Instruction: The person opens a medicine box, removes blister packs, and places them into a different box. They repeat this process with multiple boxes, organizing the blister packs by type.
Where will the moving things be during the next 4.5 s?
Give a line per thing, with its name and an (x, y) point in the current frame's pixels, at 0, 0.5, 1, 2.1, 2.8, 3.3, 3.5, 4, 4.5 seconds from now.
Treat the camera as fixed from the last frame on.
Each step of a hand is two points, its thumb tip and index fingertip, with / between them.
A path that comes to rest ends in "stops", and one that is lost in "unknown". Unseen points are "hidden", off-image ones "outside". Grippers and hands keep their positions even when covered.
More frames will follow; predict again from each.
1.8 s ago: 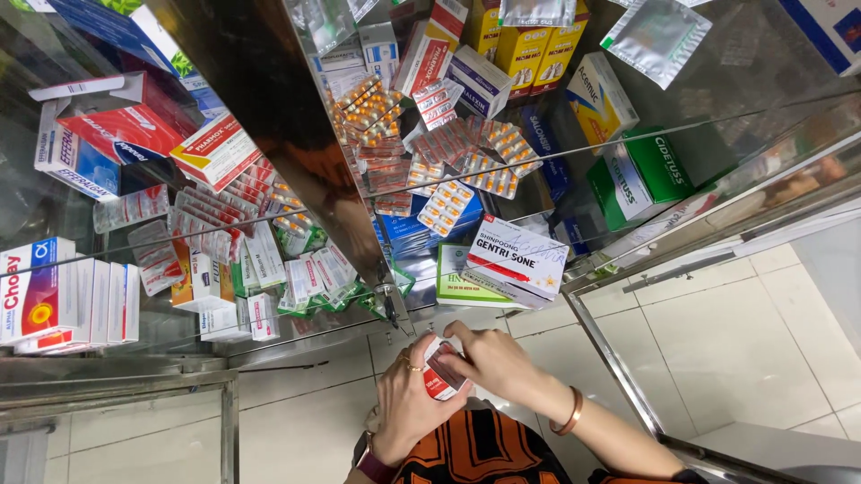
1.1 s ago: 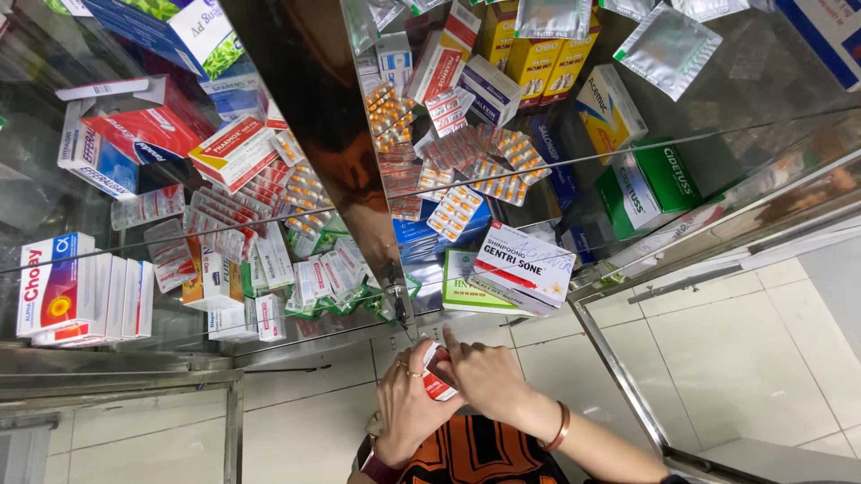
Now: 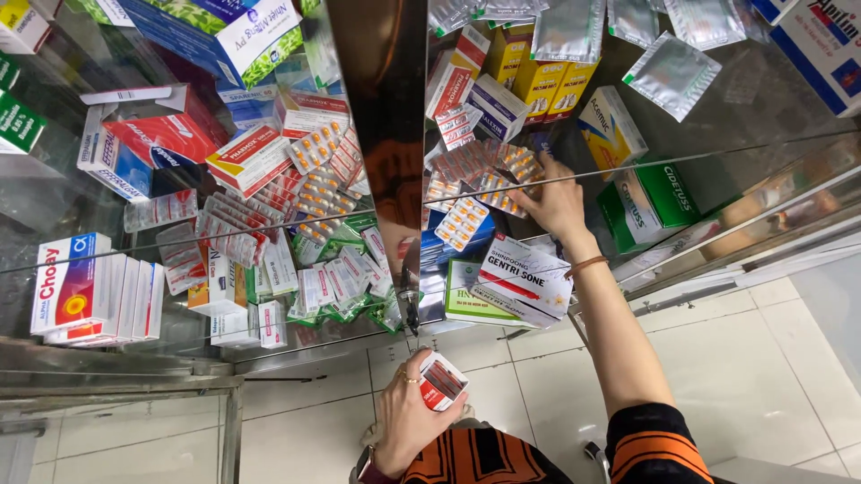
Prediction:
red and white medicine box: (439, 382) (442, 379) (443, 381) (448, 386) (451, 387) stops
red-printed capsule blister pack: hidden (550, 177) (569, 193) (515, 202) (535, 204) (528, 210) (549, 183) (542, 202) (528, 207)
orange capsule blister pack: (502, 195) (502, 195) (502, 195) (502, 195) (502, 195) (502, 195) (502, 195) (502, 195) (542, 214)
right hand: (512, 194)/(547, 151) (559, 190)/(558, 177) (569, 198)/(571, 189) (524, 230)/(526, 192) (543, 226)/(531, 188) (540, 233)/(535, 196) (542, 219)/(551, 180) (561, 189)/(560, 182) (537, 203)/(562, 184)

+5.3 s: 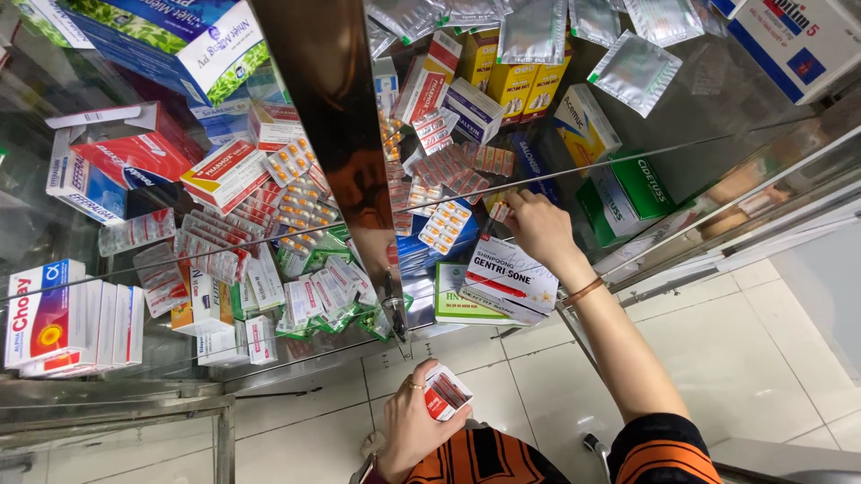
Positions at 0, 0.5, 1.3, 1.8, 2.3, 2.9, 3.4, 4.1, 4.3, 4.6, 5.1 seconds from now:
red and white medicine box: (445, 394) (439, 389) (429, 389) (422, 390) (425, 393) (447, 392) (469, 383) (463, 369) (457, 366) (445, 364) (452, 360)
red-printed capsule blister pack: (502, 211) (503, 212) (446, 363) (426, 378) (429, 388) hidden hidden hidden hidden hidden hidden
orange capsule blister pack: (502, 215) (503, 214) (446, 364) (425, 380) (429, 390) hidden hidden hidden hidden hidden hidden
orange capsule blister pack: (444, 226) (444, 226) (444, 226) (444, 226) (444, 226) (444, 226) (444, 226) (482, 243) (486, 237) stops
red-printed capsule blister pack: (440, 164) (440, 164) (440, 164) (440, 164) (440, 164) (440, 164) (440, 164) (440, 164) (440, 162) (446, 166) (476, 243)
left hand: (465, 408)/(434, 360) (463, 404)/(429, 358) (458, 393)/(415, 352) (443, 393)/(404, 355) (451, 398)/(412, 363) (475, 404)/(442, 367) (492, 387)/(458, 355) (484, 377)/(447, 344) (479, 375)/(444, 339) (469, 372)/(431, 338) (475, 367)/(437, 334)
right hand: (509, 220)/(506, 200) (506, 220)/(514, 210) (445, 356)/(452, 329) (435, 374)/(440, 369) (430, 394)/(451, 393) (438, 390)/(442, 366) (486, 294)/(487, 268) (475, 253)/(463, 216) (461, 185)/(449, 148) (468, 170)/(446, 142) (508, 244)/(472, 229)

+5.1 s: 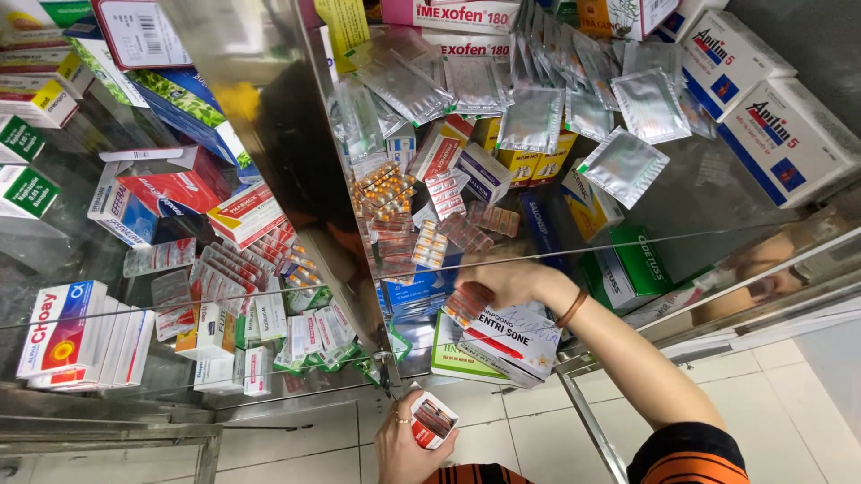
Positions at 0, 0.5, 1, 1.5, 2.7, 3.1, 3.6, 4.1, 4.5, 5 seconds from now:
red-printed capsule blister pack: (468, 301) (461, 305) (463, 300) (467, 320) (430, 425) hidden hidden hidden hidden hidden
orange capsule blister pack: (498, 219) (498, 219) (498, 219) (498, 219) (498, 219) (498, 219) (491, 227) (516, 251) (517, 253) (473, 354)
right hand: (495, 307)/(461, 290) (487, 325)/(448, 290) (481, 318)/(476, 287) (474, 330)/(473, 311) (441, 443)/(448, 434) (445, 377)/(453, 374) (492, 241)/(497, 216) (514, 259)/(527, 236) (518, 262)/(530, 241) (480, 359)/(467, 316)

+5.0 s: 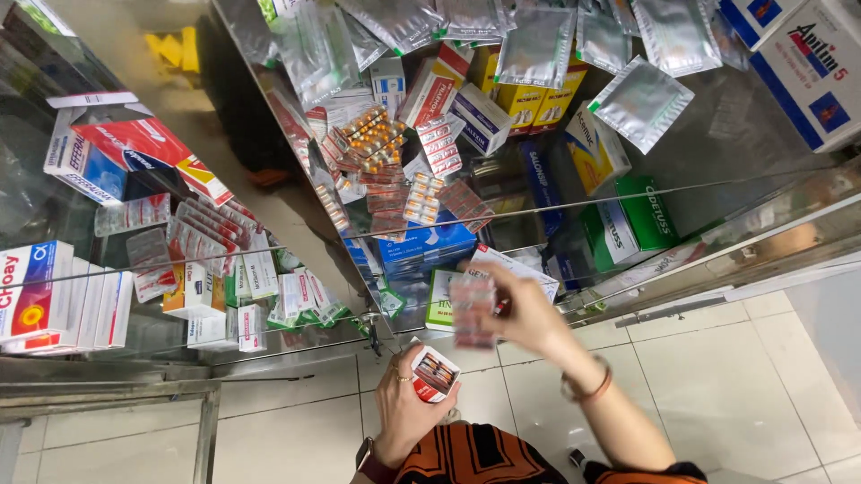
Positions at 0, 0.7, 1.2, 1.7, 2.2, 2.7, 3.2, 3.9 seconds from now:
red and white medicine box: (432, 375) (416, 372) (437, 374) (431, 387) (427, 392) (425, 394) (432, 393) (437, 389)
orange capsule blister pack: (474, 309) (418, 370) hidden hidden hidden hidden hidden hidden
red-printed capsule blister pack: (465, 206) (465, 206) (465, 206) (460, 208) (485, 253) stops
orange capsule blister pack: (424, 198) (424, 198) (424, 198) (424, 198) (424, 198) (417, 204) (482, 218) (483, 243)
left hand: (457, 384)/(420, 344) (441, 379)/(399, 347) (455, 385)/(421, 345) (445, 402)/(419, 352) (441, 408)/(414, 359) (441, 410)/(414, 360) (447, 410)/(422, 360) (451, 407)/(426, 358)
right hand: (480, 315)/(467, 271) (424, 394)/(437, 378) (475, 350)/(472, 341) (457, 231)/(474, 186) (517, 207)/(517, 208) (426, 231)/(407, 196) (497, 210)/(506, 203) (483, 273)/(495, 228)

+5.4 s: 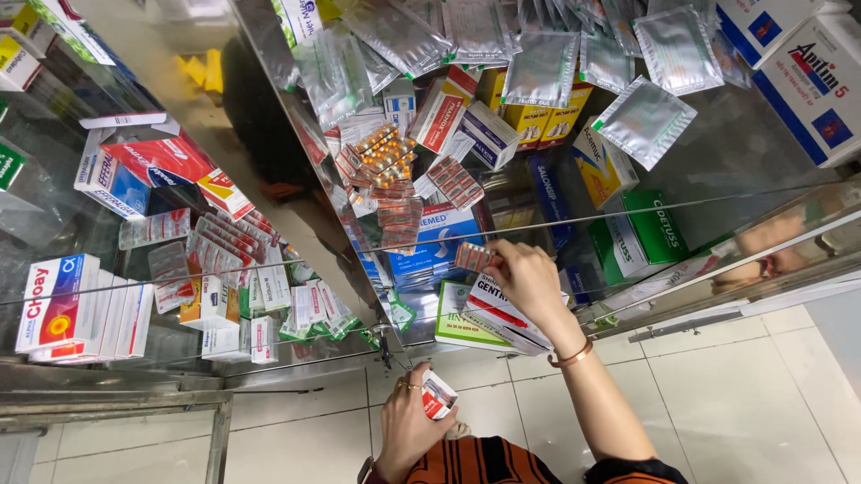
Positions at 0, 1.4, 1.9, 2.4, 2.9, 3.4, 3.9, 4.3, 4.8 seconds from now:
red and white medicine box: (436, 395) (443, 410) (445, 411) (440, 373) (467, 285) (488, 275) (486, 279) stops
red-printed capsule blister pack: (475, 258) (461, 402) (454, 401) hidden hidden hidden hidden hidden hidden
orange capsule blister pack: (475, 255) (461, 399) (454, 398) hidden hidden hidden hidden hidden hidden
left hand: (451, 409)/(425, 360) (460, 427)/(438, 365) (462, 428)/(438, 369) (468, 382)/(421, 336) (478, 300)/(419, 263) (498, 301)/(453, 270) (496, 305)/(465, 273) (501, 303)/(445, 257) (500, 298)/(454, 255)
right hand: (485, 272)/(489, 247) (471, 396)/(444, 390) (463, 406)/(437, 396) (437, 392)/(437, 361) (469, 329)/(470, 286) (516, 289)/(505, 281) (492, 274)/(485, 251) (482, 292)/(473, 276) (477, 295)/(475, 269)

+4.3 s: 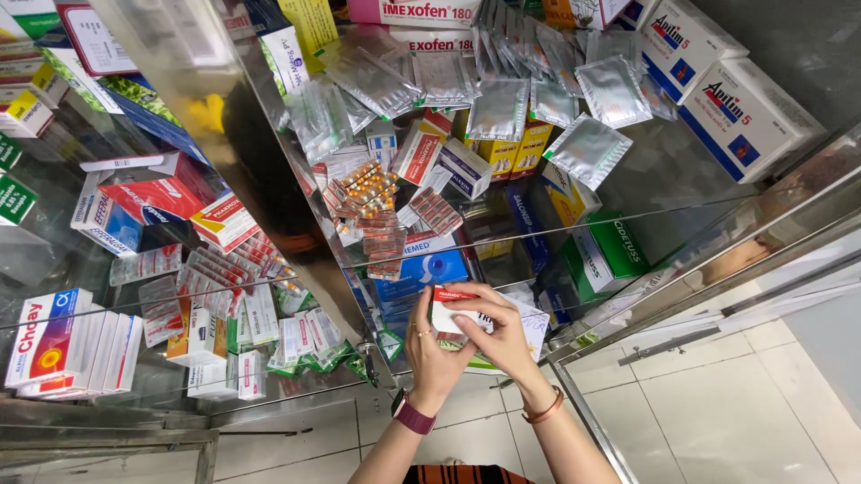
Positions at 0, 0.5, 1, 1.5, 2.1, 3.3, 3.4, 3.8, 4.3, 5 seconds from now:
red and white medicine box: (459, 309) (457, 311) (454, 309) (479, 290) (517, 235) (532, 244) stops
red and white medicine box with open flap: (421, 149) (421, 149) (421, 149) (421, 149) (421, 149) (454, 217) (463, 288) (433, 319) (444, 329) (433, 331)
left hand: (478, 331)/(422, 289) (476, 327)/(430, 286) (459, 326)/(424, 288) (467, 350)/(413, 306) (452, 369)/(436, 345) (446, 380)/(435, 362) (457, 375)/(433, 345) (452, 345)/(409, 325) (458, 350)/(441, 321) (476, 352)/(409, 309)
right hand: (457, 321)/(448, 306) (452, 324)/(449, 299) (449, 337)/(438, 306) (482, 307)/(482, 268) (501, 260)/(520, 229) (466, 246)/(458, 201) (485, 313)/(463, 261) (454, 333)/(473, 282) (472, 332)/(488, 308) (463, 349)/(452, 322)

